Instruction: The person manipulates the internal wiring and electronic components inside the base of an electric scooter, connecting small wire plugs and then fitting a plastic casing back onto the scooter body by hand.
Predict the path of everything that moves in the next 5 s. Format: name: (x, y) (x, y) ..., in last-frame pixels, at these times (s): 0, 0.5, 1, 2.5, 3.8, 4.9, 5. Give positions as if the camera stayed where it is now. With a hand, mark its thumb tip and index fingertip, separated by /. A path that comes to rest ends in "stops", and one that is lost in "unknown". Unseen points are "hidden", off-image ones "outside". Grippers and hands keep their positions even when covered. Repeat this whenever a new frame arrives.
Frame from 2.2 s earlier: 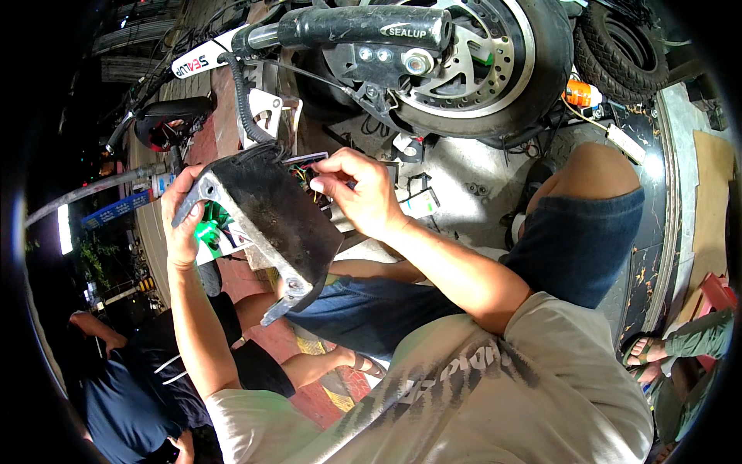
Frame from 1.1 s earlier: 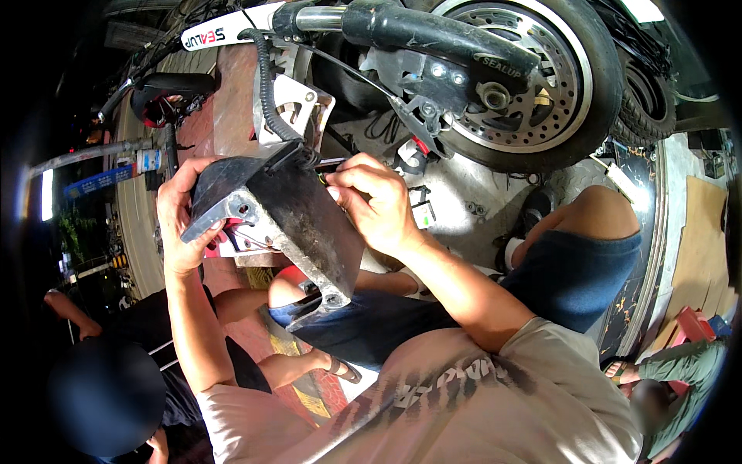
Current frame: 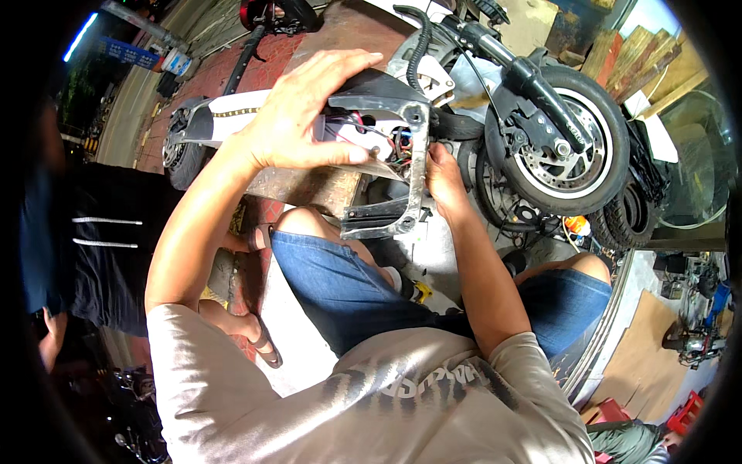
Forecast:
black plastic scooter end casing: (400, 145) (413, 137) (418, 141) (401, 138) (392, 147) (409, 147) (410, 147)
left hand: (365, 153)/(375, 56) (386, 147)/(359, 44) (391, 126)/(345, 39) (390, 131)/(351, 55) (379, 132)/(345, 58) (401, 156)/(413, 96) (403, 154)/(417, 94)
right hand: (415, 143)/(414, 153) (433, 143)/(433, 131) (437, 151)/(443, 131) (426, 190)/(438, 150) (393, 202)/(414, 129) (395, 203)/(416, 138) (398, 202)/(424, 136)

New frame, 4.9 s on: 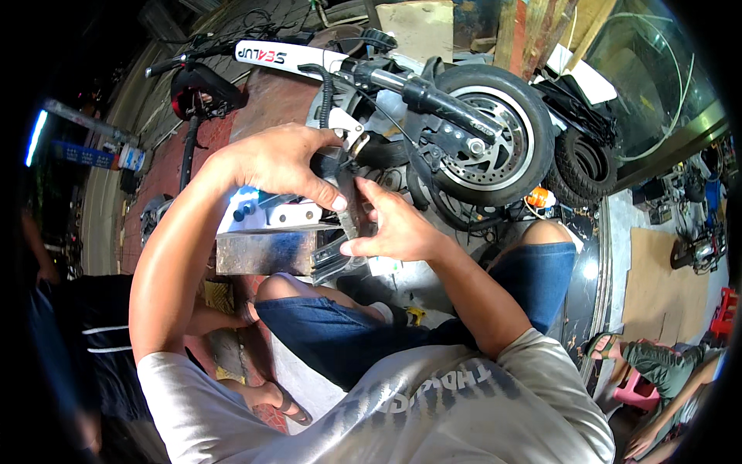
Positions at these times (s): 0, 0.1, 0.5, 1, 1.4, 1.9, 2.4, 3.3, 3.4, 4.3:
black plastic scooter end casing: (342, 197) (343, 197) (336, 202) (339, 215) (334, 209) (352, 202) (318, 201) (335, 214) (333, 222) (333, 213)
metal scissors with dark handles: hidden hidden hidden hidden hidden hidden (523, 338) hidden hidden (351, 200)
left hand: (332, 211)/(332, 150) (333, 209)/(335, 148) (318, 220)/(329, 144) (308, 227)/(339, 150) (297, 224)/(338, 156) (285, 218)/(325, 144) (282, 211)/(307, 129) (333, 186)/(312, 168) (333, 192)/(313, 170) (329, 193)/(307, 167)
right hand: (346, 250)/(350, 185) (348, 248)/(356, 180) (343, 254)/(358, 185) (342, 264)/(360, 193) (345, 266)/(363, 192) (392, 247)/(405, 199) (535, 340)/(535, 346) (544, 330)/(555, 332) (549, 326)/(560, 328) (374, 225)/(387, 201)

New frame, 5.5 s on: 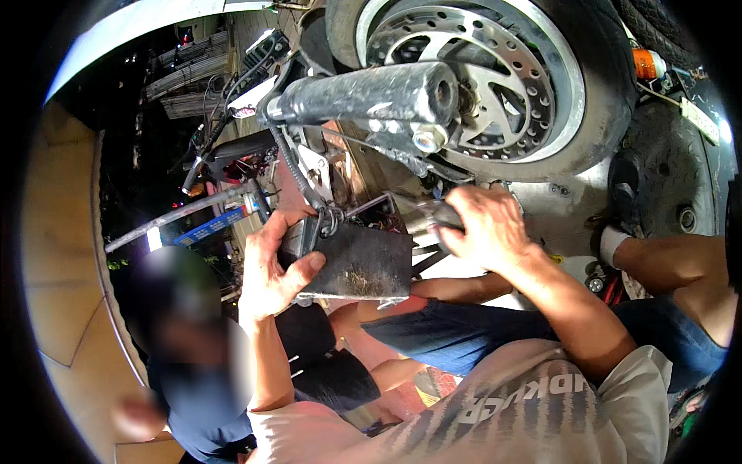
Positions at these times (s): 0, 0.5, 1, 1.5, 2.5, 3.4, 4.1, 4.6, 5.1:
black plastic scooter end casing: (350, 261) (354, 255) (373, 233) (370, 222) (345, 236) (345, 230) (358, 211) (357, 214) (357, 221)
metal scissors with dark handles: (427, 211) (461, 217) (499, 226) (536, 235) stops
left hand: (322, 261)/(308, 223) (324, 245)/(311, 211) (328, 227)/(310, 199) (352, 277)/(301, 206) (335, 253)/(264, 222) (318, 262)/(266, 243) (341, 263)/(281, 213) (342, 272)/(283, 231) (342, 276)/(285, 233)
right hand: (445, 226)/(459, 206) (475, 201)/(469, 198) (420, 277)/(420, 193) (443, 256)/(424, 184) (410, 284)/(398, 226) (427, 259)/(398, 195) (434, 238)/(414, 160) (435, 234)/(408, 168) (421, 243)/(404, 168)

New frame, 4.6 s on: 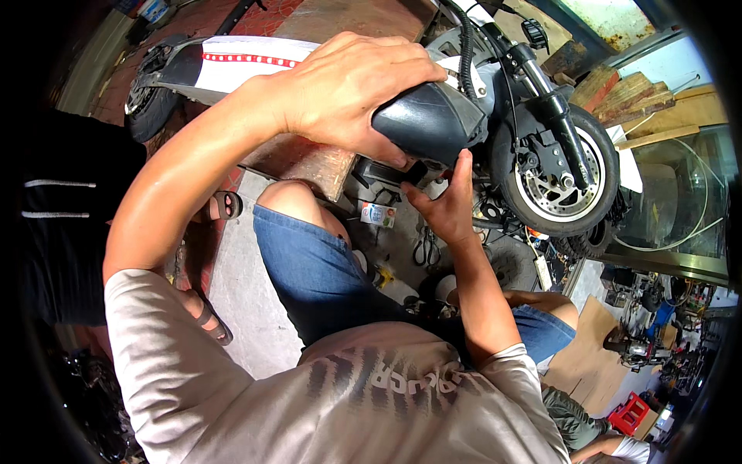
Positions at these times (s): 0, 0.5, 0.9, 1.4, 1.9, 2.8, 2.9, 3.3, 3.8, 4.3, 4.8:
black plastic scooter end casing: (429, 125) (424, 129) (423, 128) (406, 135) (408, 118) (407, 123) (412, 119) (416, 123) (434, 133) (429, 122) (427, 123)
left hand: (389, 146)/(445, 73) (385, 148)/(441, 75) (385, 149)/(443, 74) (381, 158)/(439, 80) (377, 141)/(441, 68) (373, 148)/(427, 72) (378, 147)/(435, 69) (385, 154)/(438, 70) (382, 148)/(440, 81) (372, 138)/(440, 65) (378, 139)/(441, 66)
right hand: (405, 189)/(454, 141) (387, 185)/(458, 140) (390, 184)/(458, 139) (379, 186)/(447, 143) (372, 171)/(407, 134) (385, 182)/(420, 134) (386, 173)/(438, 134) (383, 173)/(440, 136) (453, 173)/(427, 141) (480, 141)/(463, 118) (508, 106)/(475, 89)

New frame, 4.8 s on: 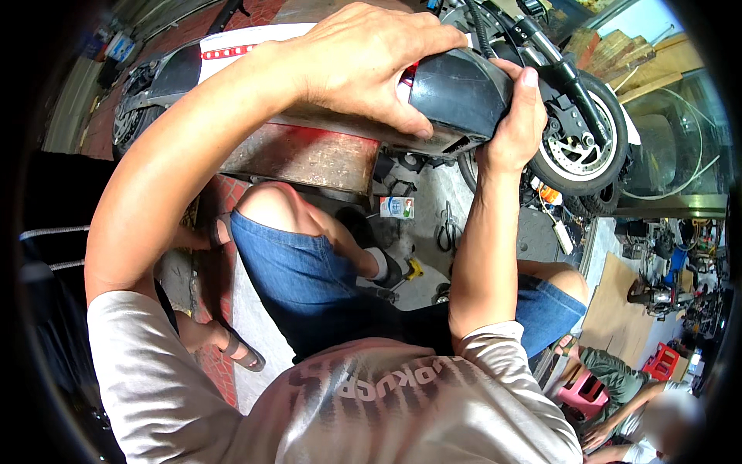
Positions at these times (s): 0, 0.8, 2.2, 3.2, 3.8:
left hand: (417, 119)/(471, 40) (394, 69)/(411, 48) (414, 164)/(438, 169) (382, 102)/(418, 75) (394, 102)/(431, 80)
right hand: (533, 74)/(493, 62) (527, 91)/(501, 71) (439, 128)/(490, 52) (432, 139)/(485, 47) (441, 133)/(483, 47)

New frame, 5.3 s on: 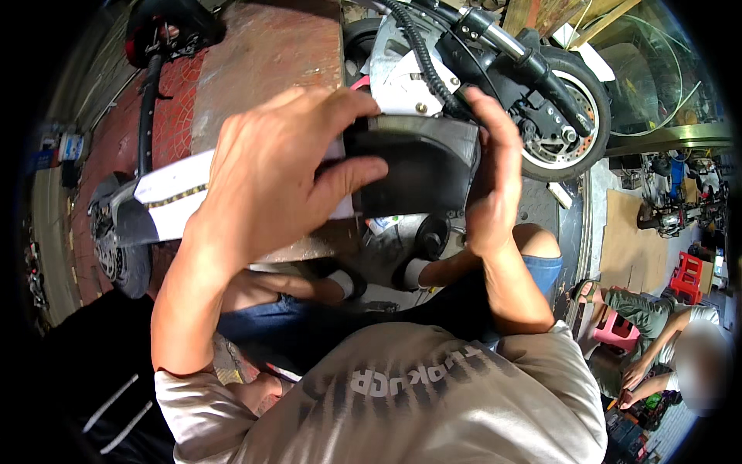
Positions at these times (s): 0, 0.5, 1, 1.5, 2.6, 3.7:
black plastic scooter end casing: (412, 165) (405, 164) (409, 162) (401, 138) (400, 154) (398, 142)
left hand: (367, 170)/(364, 108) (356, 158)/(349, 110) (362, 201)/(385, 98) (364, 198)/(380, 93) (367, 152)/(359, 95) (396, 126)/(365, 128)
right hand: (450, 204)/(481, 101) (547, 134)/(482, 91) (480, 153)/(461, 145) (447, 137)/(410, 114) (598, 135)/(537, 82) (434, 136)/(378, 140)

